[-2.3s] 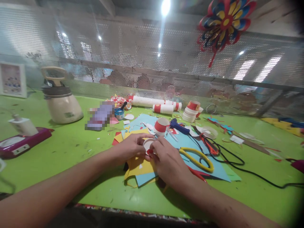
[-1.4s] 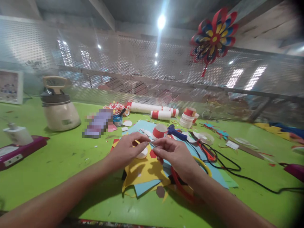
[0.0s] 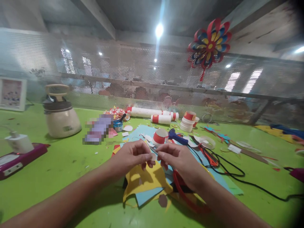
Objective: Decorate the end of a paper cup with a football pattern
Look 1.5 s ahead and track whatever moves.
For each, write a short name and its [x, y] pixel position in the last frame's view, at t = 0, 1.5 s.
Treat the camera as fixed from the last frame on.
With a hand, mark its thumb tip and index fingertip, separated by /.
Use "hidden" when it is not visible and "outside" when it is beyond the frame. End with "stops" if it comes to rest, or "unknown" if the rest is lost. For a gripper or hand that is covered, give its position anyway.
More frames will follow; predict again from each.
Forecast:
small red paper polygon: [154, 156] [148, 151]
large scissors with red and yellow handles: [178, 178] [175, 167]
left hand: [155, 156]/[151, 158] [150, 149]/[145, 157]
right hand: [156, 154]/[156, 155] [172, 161]/[173, 161]

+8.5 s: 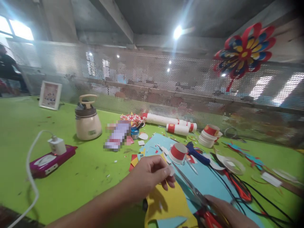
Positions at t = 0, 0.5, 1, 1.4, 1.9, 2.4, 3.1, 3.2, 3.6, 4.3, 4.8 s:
white round paper cup bottom: hidden hidden hidden hidden [164, 179] [160, 176] [166, 169] [169, 170] [175, 170] [170, 159] [167, 159]
small red paper polygon: [171, 171] [177, 182] [184, 193] [176, 179] [173, 168] [175, 182] [184, 175] [180, 178] [178, 176] [179, 170] [176, 170]
left hand: [178, 169]/[171, 177] [177, 180]/[180, 186] [178, 197]/[185, 191] [175, 181]/[181, 176] [166, 166]/[167, 165] [159, 186]/[159, 178] [167, 180]/[167, 164] [171, 183]/[170, 165] [181, 178]/[183, 162] [178, 172]/[172, 149] [181, 172]/[168, 147]

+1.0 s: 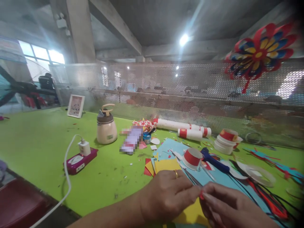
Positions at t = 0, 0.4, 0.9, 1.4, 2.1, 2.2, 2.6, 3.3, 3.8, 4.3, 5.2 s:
white round paper cup bottom: hidden hidden [180, 182] [175, 180] [182, 172] [184, 173] [191, 174] [185, 162] [182, 163] [179, 158] [185, 160]
small red paper polygon: [201, 195] [193, 182] [188, 171] [191, 186] [200, 179] [197, 182] [194, 180] [195, 174] [192, 174] [192, 167] [197, 172]
left hand: [196, 198]/[203, 193] [192, 184]/[197, 179] [181, 169]/[182, 168] [175, 189]/[174, 182] [183, 184]/[181, 168] [187, 187]/[185, 169] [198, 182]/[198, 166] [194, 175]/[186, 152] [197, 176]/[182, 150] [196, 168]/[177, 145] [192, 176]/[182, 145]
right hand: [201, 193]/[201, 206] [193, 183]/[196, 193] [189, 171]/[193, 182] [190, 185]/[196, 190] [198, 175]/[200, 176] [196, 177]/[197, 175] [194, 177]/[195, 173] [194, 176]/[196, 169] [194, 176]/[194, 167] [195, 179]/[193, 179] [200, 178]/[198, 180]

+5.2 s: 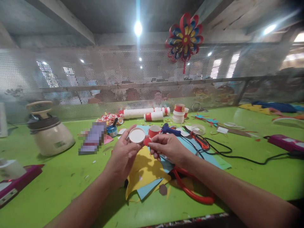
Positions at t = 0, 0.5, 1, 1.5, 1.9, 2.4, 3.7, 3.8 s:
left hand: [142, 146]/[136, 124] [146, 143]/[135, 123] [146, 141]/[136, 124] [142, 145]/[136, 125] [147, 142]/[136, 125] [149, 147]/[141, 128] [144, 140]/[134, 127] [145, 141]/[136, 129]
right hand: [147, 144]/[149, 148] [149, 144]/[151, 147] [148, 144]/[150, 147] [148, 143]/[150, 147] [149, 140]/[150, 145] [150, 140]/[151, 144] [165, 122]/[163, 123] [170, 118]/[168, 118]

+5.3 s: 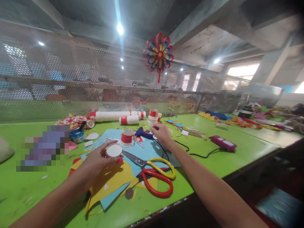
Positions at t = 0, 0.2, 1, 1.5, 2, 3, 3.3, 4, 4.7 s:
small red paper polygon: [120, 161] [119, 161] [117, 156] [117, 156] [120, 156] stops
blue hot glue gun: [144, 134] [139, 132] [152, 114] [116, 129] [121, 140] [120, 142] [121, 142] [124, 141] [126, 141]
right hand: [148, 130]/[149, 126] [142, 132]/[142, 129] [150, 116]/[150, 115] [142, 130]/[141, 138] [137, 141]/[140, 149] [134, 145]/[140, 151] [134, 144]/[140, 151] [134, 144]/[139, 151] [134, 144]/[137, 149]

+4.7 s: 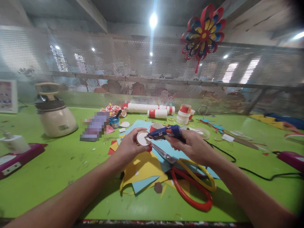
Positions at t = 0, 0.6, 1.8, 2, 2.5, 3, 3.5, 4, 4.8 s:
white round paper cup bottom: [143, 138] [144, 138] [143, 137] [144, 138] [145, 139] [145, 137] [149, 142] [152, 146] [151, 146]
small red paper polygon: [150, 149] [149, 149] [150, 146] [151, 147] [151, 149] [152, 146] [156, 141] [153, 146] [154, 145]
blue hot glue gun: [167, 133] [166, 134] [177, 130] [175, 134] [174, 134] [173, 132] stops
left hand: [153, 148]/[148, 132] [153, 148]/[148, 132] [153, 146]/[146, 130] [153, 147]/[147, 130] [154, 149]/[148, 132] [155, 146]/[147, 129] [156, 152]/[153, 135] [160, 156]/[157, 139] [159, 157]/[155, 140]
right hand: [168, 139]/[169, 145] [167, 139]/[168, 145] [176, 132]/[177, 129] [175, 135]/[175, 131] [176, 131]/[174, 129] [153, 147]/[155, 152] [158, 143]/[160, 146] [156, 147]/[159, 152] [157, 146]/[158, 150]

